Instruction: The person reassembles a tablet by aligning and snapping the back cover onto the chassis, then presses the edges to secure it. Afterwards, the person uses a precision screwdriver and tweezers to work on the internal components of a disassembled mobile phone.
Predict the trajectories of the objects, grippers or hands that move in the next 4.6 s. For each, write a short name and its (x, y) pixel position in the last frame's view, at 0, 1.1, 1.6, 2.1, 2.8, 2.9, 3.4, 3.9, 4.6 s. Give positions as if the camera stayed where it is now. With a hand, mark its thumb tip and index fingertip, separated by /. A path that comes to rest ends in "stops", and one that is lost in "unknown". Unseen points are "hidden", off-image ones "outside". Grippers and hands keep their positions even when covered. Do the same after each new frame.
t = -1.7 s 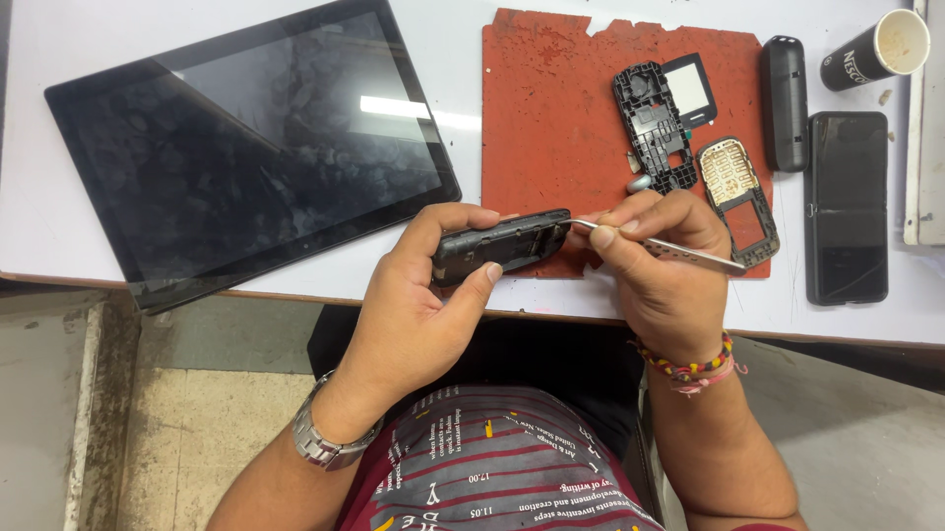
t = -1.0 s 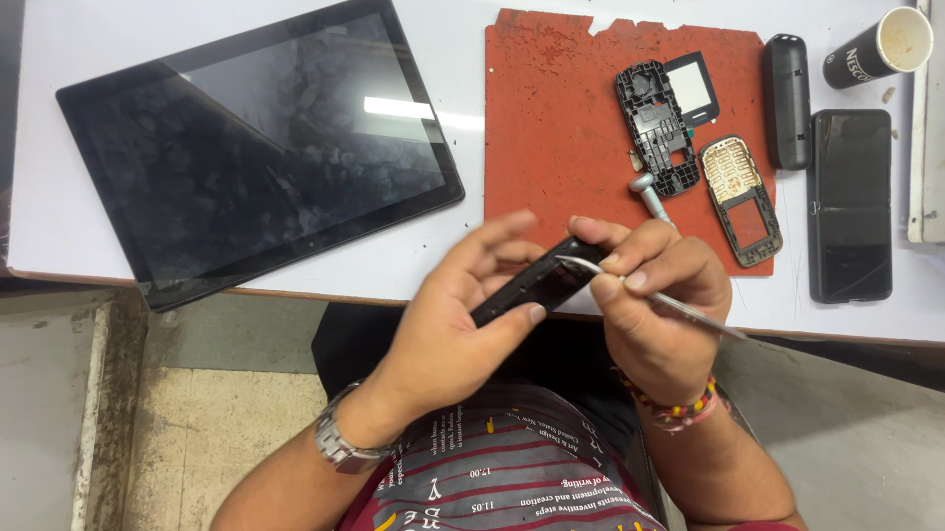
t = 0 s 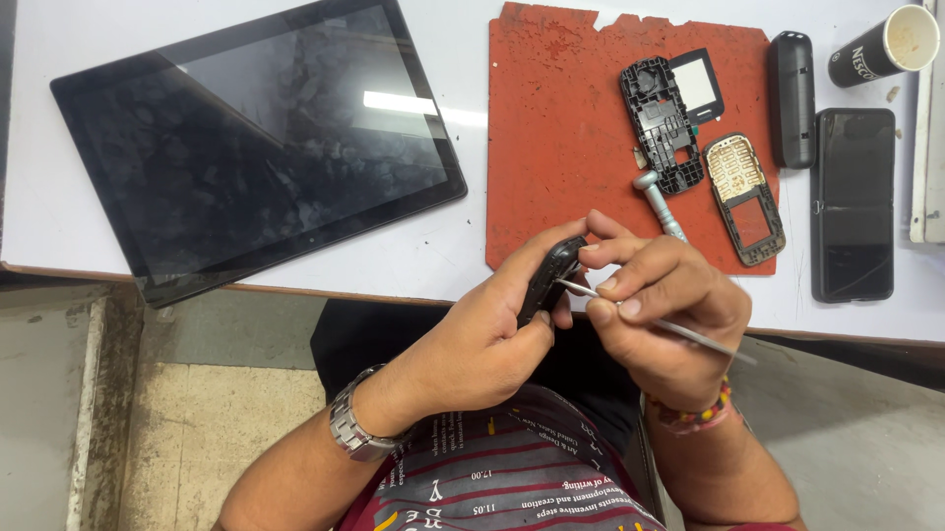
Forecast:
black keypad phone with open battery bay: (549, 277) (538, 270) (541, 273) (525, 273) (632, 207) (604, 216) (605, 270) (563, 236) (508, 203)
curved metal tweezers: (656, 322) (609, 319) (639, 312) (728, 365) (680, 317) (687, 314) (724, 300) (755, 229) (650, 311)
left hand: (545, 327)/(586, 228) (541, 310)/(580, 240) (542, 316)/(586, 245) (534, 258)/(556, 198) (408, 243)/(382, 165) (411, 242)/(392, 170) (496, 242)/(531, 199) (543, 201)/(604, 231) (462, 163)/(548, 145)
right hand: (594, 305)/(628, 314) (562, 295)/(590, 304) (578, 293)/(610, 297) (659, 299)/(671, 281) (642, 252)/(665, 222) (636, 260)/(657, 223) (642, 300)/(642, 271) (687, 220)/(663, 197) (594, 296)/(618, 295)

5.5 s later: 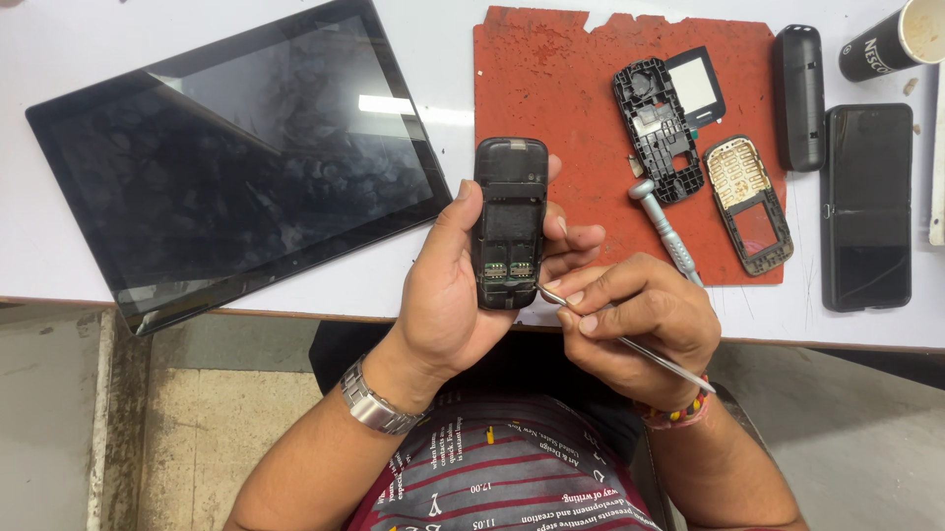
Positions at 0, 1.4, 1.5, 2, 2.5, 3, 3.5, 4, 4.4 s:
black keypad phone with open battery bay: (509, 223) (596, 227) (640, 206) (603, 239) (570, 262) (557, 275) (554, 265) stops
curved metal tweezers: (626, 341) (692, 287) (754, 315) (751, 246) (693, 286) (686, 294) (931, 184) (928, 169) (935, 161)
left hand: (461, 183)/(551, 165) (465, 219)/(477, 151) (452, 223)/(474, 165) (543, 274)/(536, 183) (514, 246)/(521, 194) (524, 251)/(537, 216) (504, 248)/(522, 201) (510, 249)/(524, 204) (512, 251)/(526, 201)
right hand: (559, 314)/(594, 322) (650, 257)/(673, 231) (655, 250)/(683, 226) (675, 247)/(659, 227) (622, 299)/(614, 265) (609, 305)/(601, 269) (814, 193)/(907, 175) (813, 194)/(938, 147) (818, 193)/outside

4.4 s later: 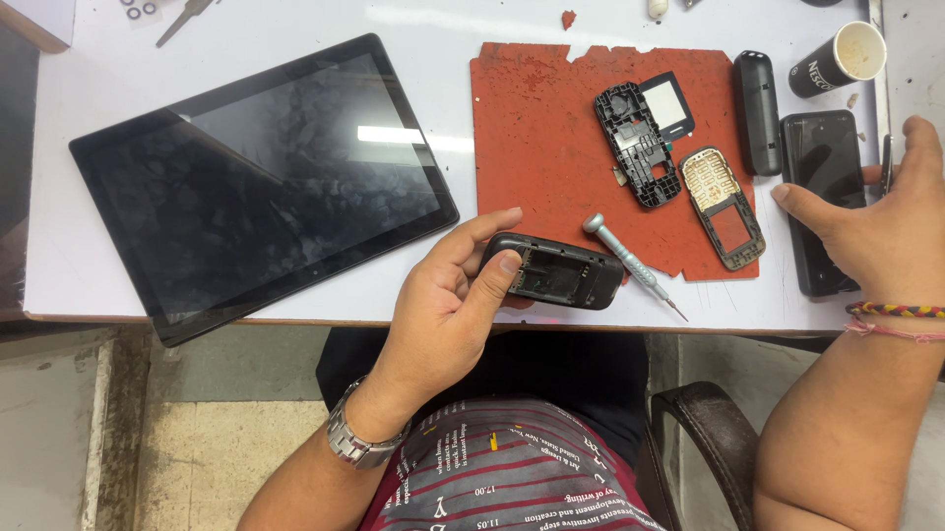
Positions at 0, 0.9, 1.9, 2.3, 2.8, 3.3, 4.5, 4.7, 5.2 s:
black keypad phone with open battery bay: (551, 271) (545, 261) (479, 256) (492, 257) (496, 259) (497, 259) (516, 261) stops
curved metal tweezers: (887, 167) (927, 182) (658, 300) (631, 304) (620, 287) (619, 291) (647, 304) (643, 308) (621, 322)
left hand: (511, 259)/(521, 214) (512, 263)/(518, 212) (490, 300)/(452, 219) (511, 297)/(489, 224) (511, 301)/(496, 231) (513, 301)/(498, 231) (523, 308)/(518, 244) stops
right hand: (788, 200)/(916, 137) (880, 164)/(874, 152) (617, 269)/(640, 269) (578, 285)/(604, 285) (566, 268)/(594, 277) (563, 271)/(594, 281) (591, 284)/(616, 287) (585, 289)/(612, 294) (572, 303)/(592, 302)

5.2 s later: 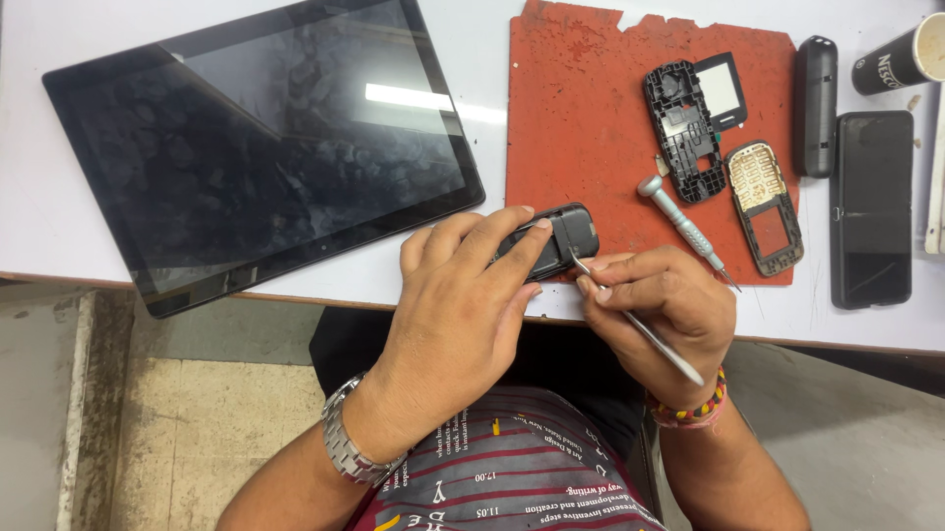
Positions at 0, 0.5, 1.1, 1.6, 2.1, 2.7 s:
curved metal tweezers: (636, 319) (641, 319) (640, 314) (645, 324) (651, 317) (673, 335)
left hand: (536, 293)/(545, 227) (537, 294)/(546, 227) (541, 290)/(548, 224) (540, 293)/(547, 226) (539, 291)/(547, 225) (523, 294)/(574, 243)
right hand: (585, 294)/(608, 296) (593, 292)/(614, 300) (595, 285)/(617, 289) (594, 284)/(620, 295) (595, 281)/(622, 289) (616, 309)/(644, 313)

